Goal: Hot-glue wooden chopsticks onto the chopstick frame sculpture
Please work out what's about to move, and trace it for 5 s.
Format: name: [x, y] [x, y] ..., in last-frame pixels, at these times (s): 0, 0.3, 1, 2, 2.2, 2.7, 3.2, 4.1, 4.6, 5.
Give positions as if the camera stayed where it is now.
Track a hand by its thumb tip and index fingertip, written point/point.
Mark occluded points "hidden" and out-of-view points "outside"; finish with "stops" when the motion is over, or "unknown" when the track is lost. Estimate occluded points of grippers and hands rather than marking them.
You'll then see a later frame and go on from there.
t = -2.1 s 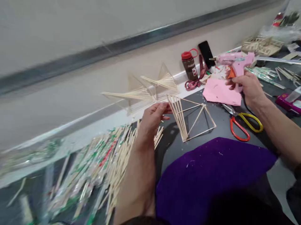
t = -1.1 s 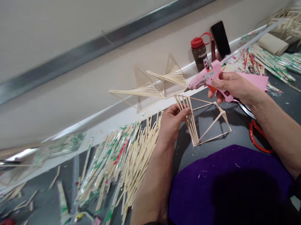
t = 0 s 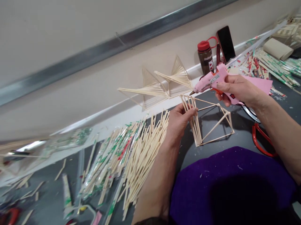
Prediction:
pink hot glue gun: [216, 79] [212, 81] [210, 82] [209, 83] [210, 83] [210, 83] [211, 83] [211, 82] [236, 60] [264, 81]
left hand: [198, 109]/[195, 109] [198, 109]/[195, 109] [198, 109]/[195, 109] [198, 109]/[195, 110] [198, 109]/[195, 109] [198, 109]/[195, 110] [197, 109]/[195, 110] [197, 109]/[194, 109] [196, 107]/[193, 110] [185, 99]/[183, 110]
right hand: [210, 84]/[218, 94] [208, 90]/[221, 99] [209, 95]/[223, 99] [208, 95]/[216, 102] [208, 95]/[216, 101] [208, 95]/[213, 102] [209, 94]/[214, 99] [210, 94]/[217, 99] [233, 62]/[235, 74] [266, 82]/[265, 88]

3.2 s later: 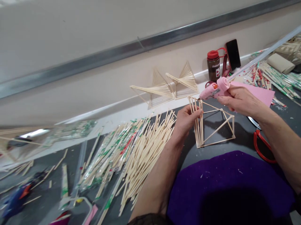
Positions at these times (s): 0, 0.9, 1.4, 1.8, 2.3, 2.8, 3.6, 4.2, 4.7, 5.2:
pink hot glue gun: [219, 88] [219, 87] [244, 71] [267, 91] [254, 100] [256, 100] [255, 102] stops
left hand: [203, 111]/[200, 112] [203, 111]/[200, 111] [202, 109]/[198, 112] [193, 101]/[189, 111] [193, 94]/[193, 92] unknown
right hand: [216, 98]/[221, 103] [217, 98]/[223, 103] [241, 72]/[241, 82] [268, 92]/[268, 97] [255, 102]/[256, 106] [257, 102]/[258, 106] [256, 104]/[258, 108] [256, 104]/[259, 108] stops

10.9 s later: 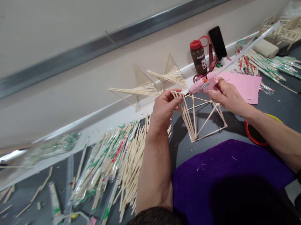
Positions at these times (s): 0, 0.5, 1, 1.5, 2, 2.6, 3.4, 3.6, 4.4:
pink hot glue gun: [207, 83] [208, 83] [247, 71] [249, 90] [246, 91] stops
right hand: [206, 91]/[210, 90] [206, 89]/[211, 91] [243, 73]/[246, 78] [247, 90]/[251, 90] [223, 86]/[222, 90] [193, 95]/[191, 97] [187, 94]/[185, 97] stops

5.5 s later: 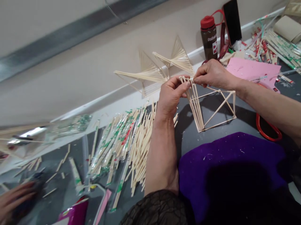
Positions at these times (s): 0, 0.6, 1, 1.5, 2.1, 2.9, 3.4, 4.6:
left hand: [191, 83]/[188, 79] [202, 129]/[201, 118] [207, 130]/[205, 125] stops
right hand: [196, 81]/[195, 85] [195, 82]/[195, 84] [196, 82]/[196, 82] [194, 82]/[196, 82] [194, 82]/[196, 82] [197, 81]/[197, 83] [196, 80]/[198, 83] [196, 81]/[201, 83]

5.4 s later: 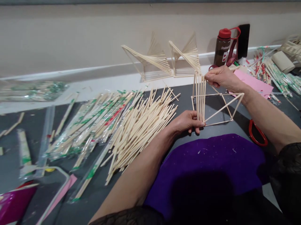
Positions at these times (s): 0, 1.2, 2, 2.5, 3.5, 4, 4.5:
left hand: [207, 126]/[203, 124] [206, 126]/[203, 124] [206, 126]/[204, 125] [206, 126]/[203, 124] [206, 126]/[204, 124] [206, 125]/[203, 123] [202, 124]/[200, 120]

